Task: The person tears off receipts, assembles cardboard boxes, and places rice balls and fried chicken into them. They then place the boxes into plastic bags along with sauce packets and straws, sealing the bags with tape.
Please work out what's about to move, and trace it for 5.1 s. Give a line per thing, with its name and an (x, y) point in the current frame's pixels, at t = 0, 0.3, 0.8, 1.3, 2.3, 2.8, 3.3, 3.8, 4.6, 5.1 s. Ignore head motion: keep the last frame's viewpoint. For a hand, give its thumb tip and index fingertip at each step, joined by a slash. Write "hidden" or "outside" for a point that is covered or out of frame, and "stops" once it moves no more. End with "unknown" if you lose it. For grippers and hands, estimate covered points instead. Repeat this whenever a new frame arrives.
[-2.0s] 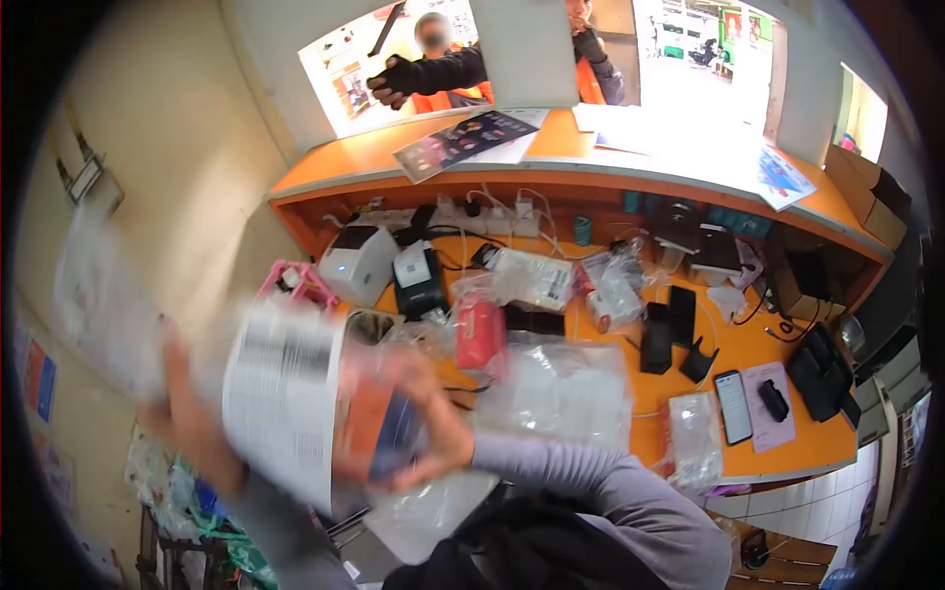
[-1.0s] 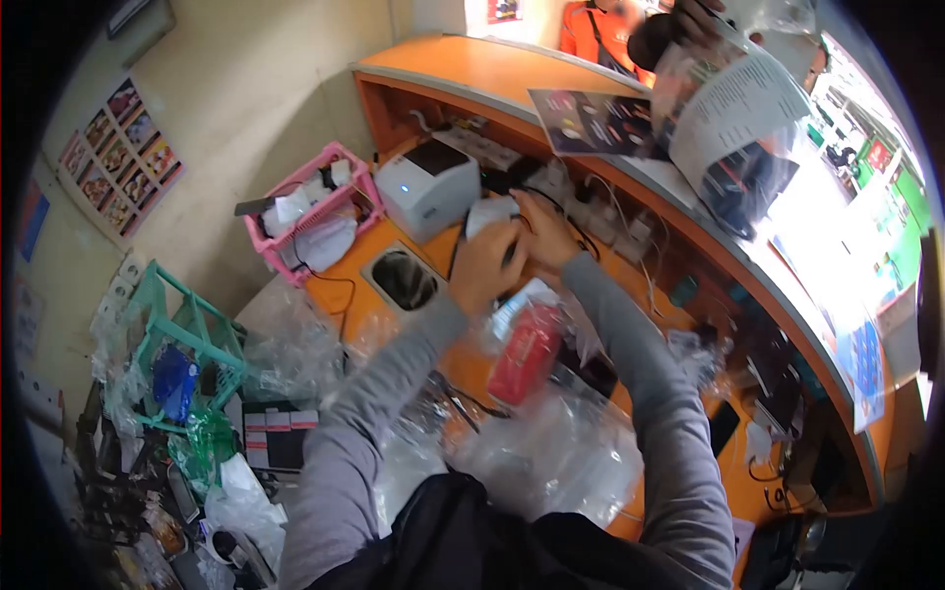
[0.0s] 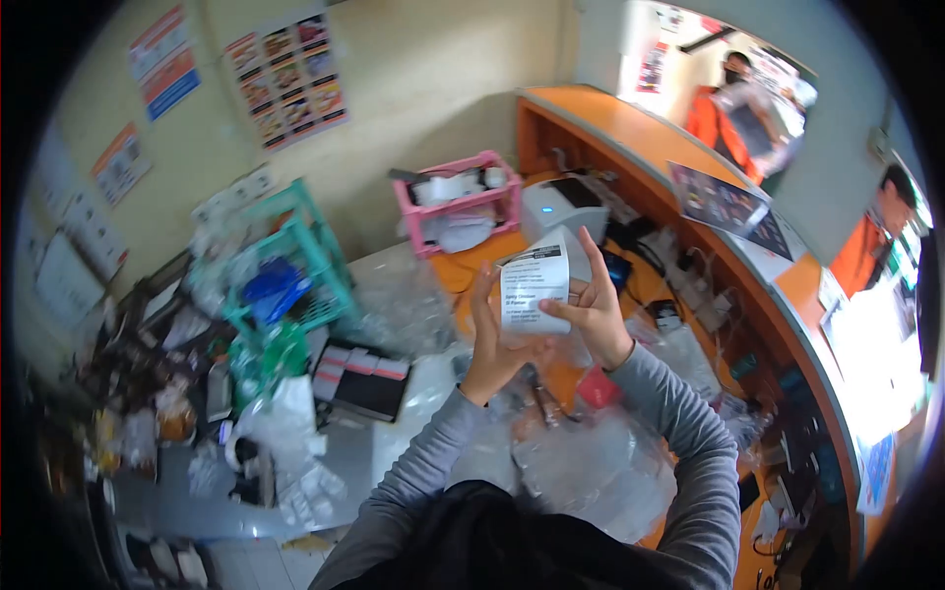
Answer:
white paper receipt: (534, 289) (295, 378) (108, 494) hidden hidden hidden hidden hidden hidden hidden
white paper receipt: hidden (301, 487) outside hidden hidden hidden hidden hidden hidden hidden
left hand: (536, 323)/(512, 279) (321, 508)/(322, 495) outside (131, 586)/(136, 586) unknown
right hand: (546, 305)/(584, 231) (253, 373)/(280, 276) (69, 487)/(57, 438) unknown

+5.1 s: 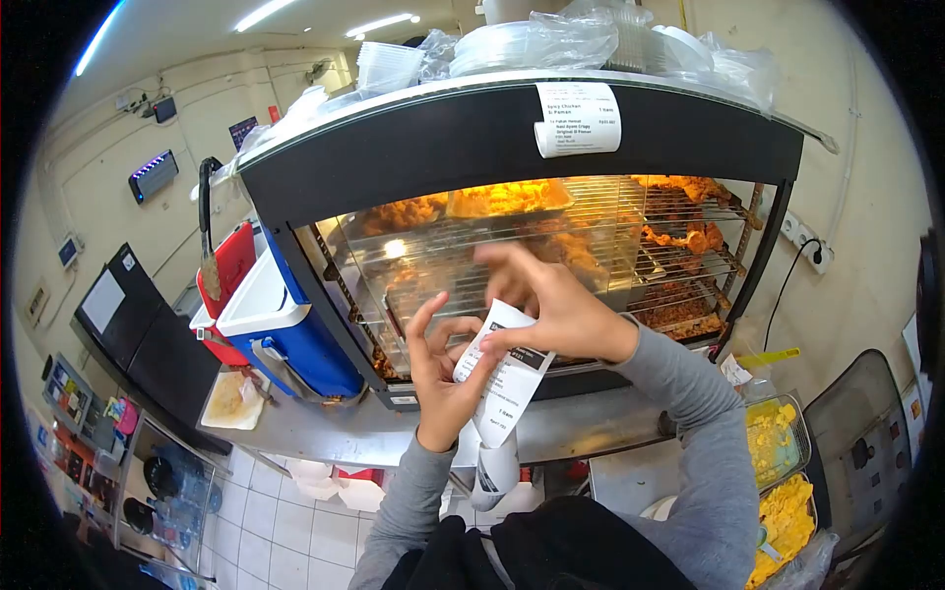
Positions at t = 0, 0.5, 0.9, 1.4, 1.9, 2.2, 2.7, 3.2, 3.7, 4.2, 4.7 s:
white paper receipt: (505, 372) (491, 409) (476, 413) (457, 426) (487, 415) (520, 376) (432, 203) (460, 162) (454, 156) (461, 156) (470, 128)
white paper receipt: (495, 472) (443, 485) (428, 485) (418, 474) (387, 473) (374, 432) (408, 371) (358, 196) (354, 218) (356, 277) (333, 257)
left hand: (496, 351)/(435, 295) (501, 407)/(487, 391) (454, 394)/(454, 395) (442, 405)/(443, 402) (404, 405)/(403, 411) (405, 393)/(396, 365) (410, 322)/(389, 289) (348, 180)/(343, 157) (354, 217)/(321, 172) (355, 271)/(318, 223) (334, 257)/(283, 209)
right hand: (490, 346)/(478, 276) (493, 390)/(471, 349) (475, 400)/(475, 381) (451, 408)/(459, 396) (493, 390)/(513, 378) (500, 382)/(508, 365) (459, 141)/(442, 106) (443, 121)/(426, 95) (455, 102)/(452, 94) (459, 101)/(459, 90) (321, 210)/(305, 168)

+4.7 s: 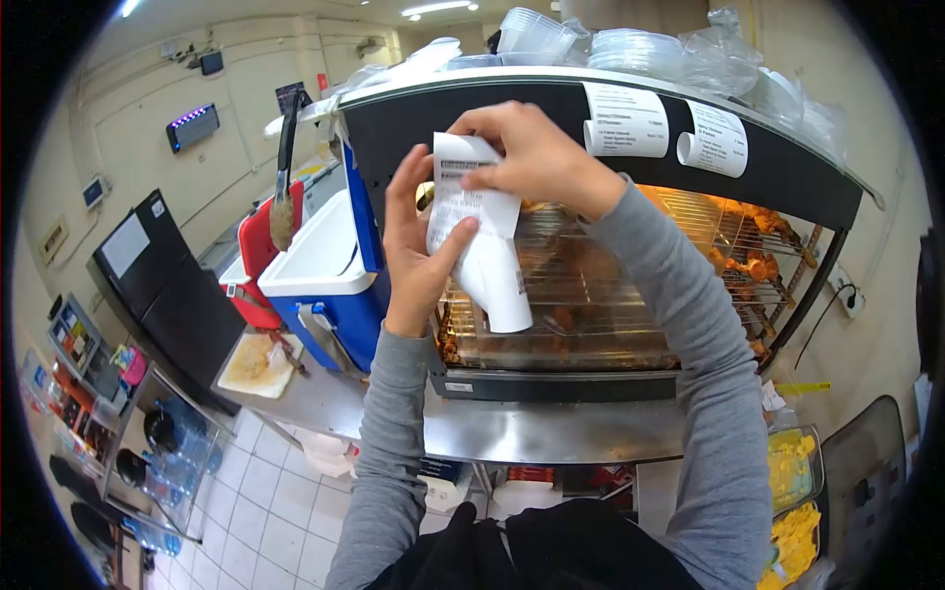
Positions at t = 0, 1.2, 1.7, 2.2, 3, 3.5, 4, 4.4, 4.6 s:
white paper receipt: (475, 221) (526, 163) hidden hidden hidden hidden hidden hidden hidden
left hand: (480, 222)/(422, 155) (482, 342)/(497, 326) unknown
right hand: (468, 166)/(455, 116) (497, 97)/(490, 75) unknown

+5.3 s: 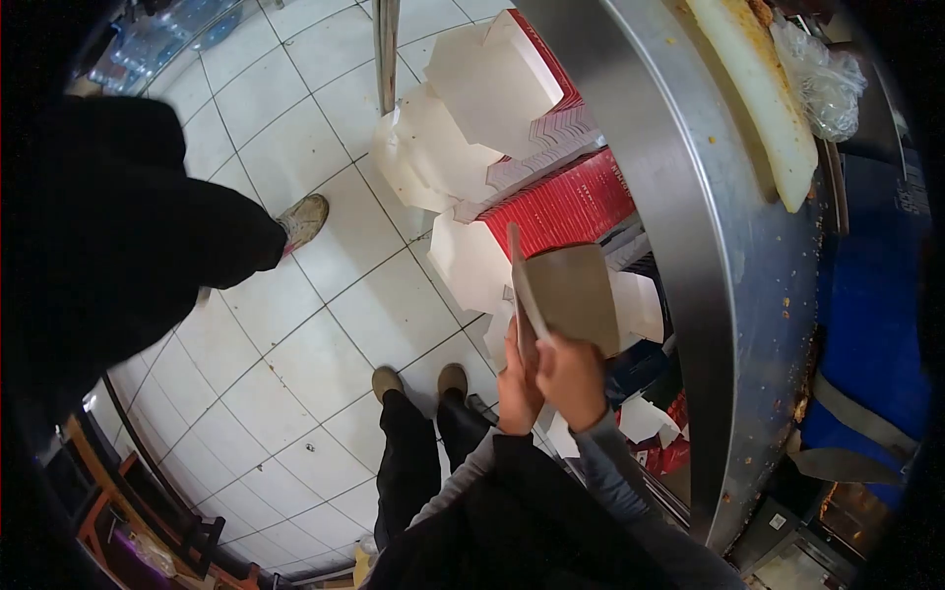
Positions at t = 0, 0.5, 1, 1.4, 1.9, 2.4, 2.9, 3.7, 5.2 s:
red and white cardboard box: (564, 295) (469, 325) (519, 363) (573, 377) (573, 584) outside outside outside (750, 542)
red and white cardboard box: (567, 295) (472, 332) (524, 373) (600, 396) outside hidden outside outside outside
red and white cardboard box: (570, 295) (475, 325) (518, 363) (572, 376) outside outside outside (733, 588) (726, 572)
left hand: (540, 360)/(513, 326) (478, 382)/(472, 380) (490, 320)/(480, 306) (519, 337)/(490, 293) outside/(535, 564) outside (795, 585)/(817, 584) outside (746, 510)/(742, 490)
right hand: (536, 355)/(539, 323) (490, 412)/(469, 382) (586, 465)/(582, 453) (582, 465)/(585, 456) outside unknown

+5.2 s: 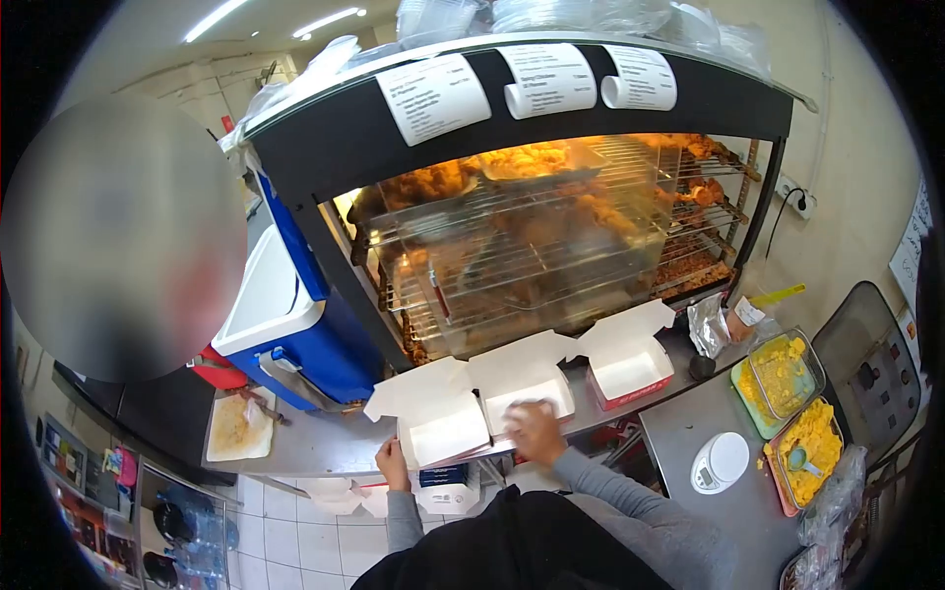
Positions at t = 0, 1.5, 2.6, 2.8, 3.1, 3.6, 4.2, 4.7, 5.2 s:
wrapped white rice ball: hidden hidden (291, 282) (209, 280) (199, 323) (199, 398) (363, 442) (433, 434) (432, 424)
wrapped white rice ball: hidden hidden (291, 331) (291, 331) (291, 331) (304, 360) (410, 453) (637, 365) hidden
left hand: (393, 437)/(393, 435) (333, 415)/(335, 428) (201, 339)/(210, 348) (179, 315)/(203, 302) (187, 322)/(206, 309) (187, 392)/(201, 380) (359, 450)/(370, 426) (430, 436)/(452, 440) (225, 407)/(228, 400)
right hand: (506, 434)/(506, 417) (224, 331)/(227, 329) (273, 292)/(286, 285) (200, 283)/(204, 269) (233, 260)/(237, 266) (311, 370)/(303, 352) (408, 477)/(410, 411) (601, 371)/(598, 360) (464, 400)/(467, 393)

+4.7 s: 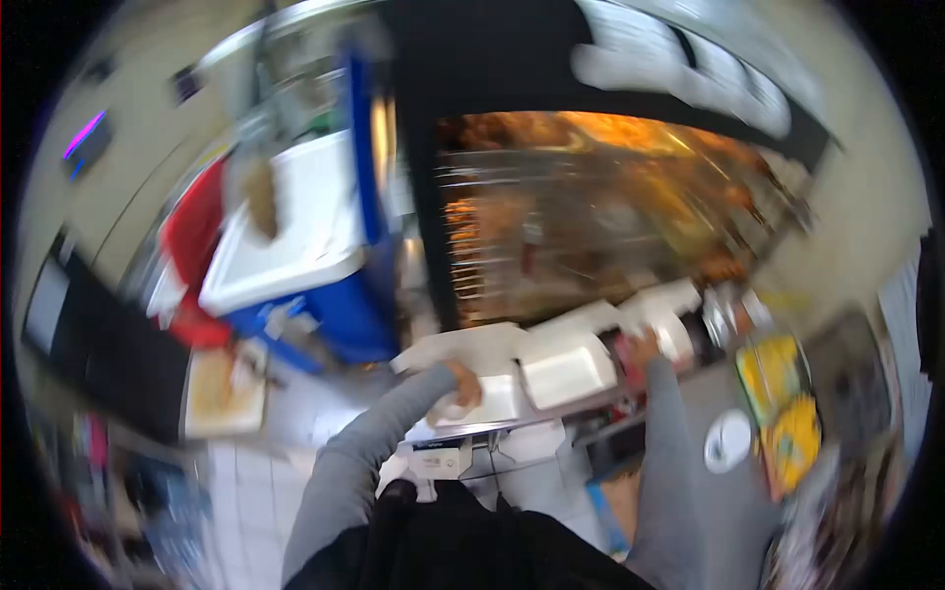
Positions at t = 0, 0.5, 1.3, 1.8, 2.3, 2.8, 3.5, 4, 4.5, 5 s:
black-handled metal tongs: (260, 140) (260, 140) (260, 140) (260, 140) (262, 53) (623, 295) (710, 323) (689, 178) (716, 352) (737, 203)
fried chicken piece: hidden hidden hidden hidden hidden hidden hidden hidden (699, 328) (675, 339)
left hand: (455, 404)/(476, 408) (220, 378)/(224, 369) (169, 306)/(173, 304) (140, 297)/(148, 288) (172, 422)/(116, 359) (673, 380)/(672, 395) (732, 370)/(752, 367) (628, 403)/(634, 374) (609, 412)/(619, 382) (610, 409)/(620, 384)
right hand: (623, 344)/(620, 333) (536, 371)/(538, 363) (291, 411)/(293, 398) (269, 289)/(285, 300) (294, 103)/(329, 95) (672, 358)/(722, 323) (753, 254)/(763, 241) (688, 180)/(691, 180) (717, 361)/(727, 351) (734, 213)/(749, 200)

